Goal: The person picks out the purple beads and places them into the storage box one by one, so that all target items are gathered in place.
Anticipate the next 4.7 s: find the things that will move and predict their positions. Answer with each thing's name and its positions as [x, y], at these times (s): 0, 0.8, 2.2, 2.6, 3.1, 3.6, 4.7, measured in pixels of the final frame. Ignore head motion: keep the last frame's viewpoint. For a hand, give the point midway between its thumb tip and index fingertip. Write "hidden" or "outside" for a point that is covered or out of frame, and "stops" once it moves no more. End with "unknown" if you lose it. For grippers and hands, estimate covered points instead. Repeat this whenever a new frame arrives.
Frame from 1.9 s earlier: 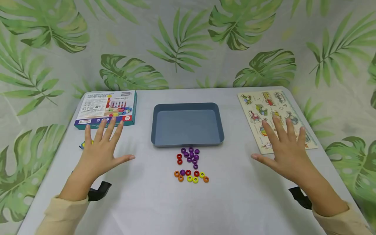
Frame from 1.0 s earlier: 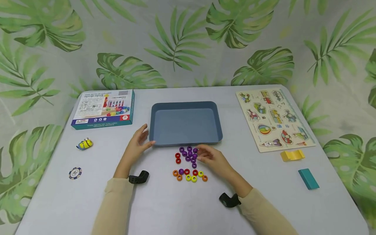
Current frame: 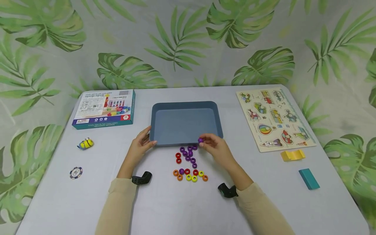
purple bead: [201, 140] [196, 127] stops
purple bead: [195, 148] [195, 148] [195, 147] [196, 151] [195, 150] [197, 127] [198, 131]
right hand: [202, 141] [197, 126] [197, 150] [197, 151] [197, 149] [198, 125] [197, 151]

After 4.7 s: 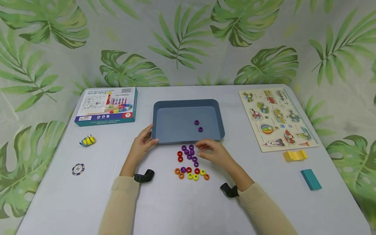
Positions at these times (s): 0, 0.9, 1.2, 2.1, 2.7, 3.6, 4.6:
purple bead: [196, 164] [197, 155] [202, 129] [203, 123] stops
purple bead: [194, 159] [194, 159] [194, 159] [194, 159] [194, 159] [196, 136] [193, 131]
right hand: [199, 150] [199, 154] [204, 130] [205, 119] [197, 150] [198, 137] [194, 130]

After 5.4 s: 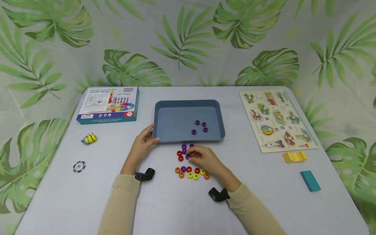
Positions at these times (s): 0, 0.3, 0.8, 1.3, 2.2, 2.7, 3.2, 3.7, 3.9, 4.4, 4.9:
purple bead: [188, 157] [188, 157] [192, 138] [199, 127] stops
purple bead: [191, 151] [191, 151] [191, 151] [191, 151] [191, 151] [190, 151] [189, 148] [200, 128] [200, 130] [200, 133] [200, 133]
right hand: [190, 156] [189, 157] [194, 138] [200, 126] [194, 142] [191, 152] [191, 148] [202, 129] [202, 131] [201, 130] [191, 147]

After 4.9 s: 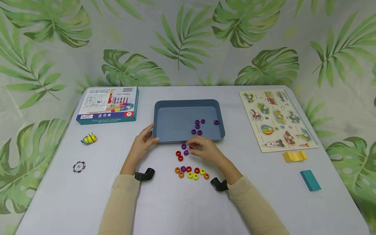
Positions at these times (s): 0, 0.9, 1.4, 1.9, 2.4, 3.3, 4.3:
purple bead: [186, 153] [193, 135] [201, 128] [209, 131] [218, 136] stops
purple bead: [191, 146] [191, 146] [191, 146] [191, 146] [191, 146] [191, 150] [190, 124]
right hand: [191, 147] [195, 136] [203, 127] [203, 127] [196, 145] [192, 149] [191, 124]

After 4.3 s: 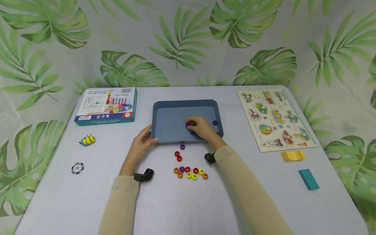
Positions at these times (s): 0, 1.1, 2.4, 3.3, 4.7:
purple bead: [182, 147] [183, 147] [195, 122] [194, 126] [194, 126]
purple bead: [182, 169] [182, 169] [182, 169] [182, 169] [198, 123]
right hand: [189, 125] [185, 149] [196, 121] [188, 142] [199, 125]

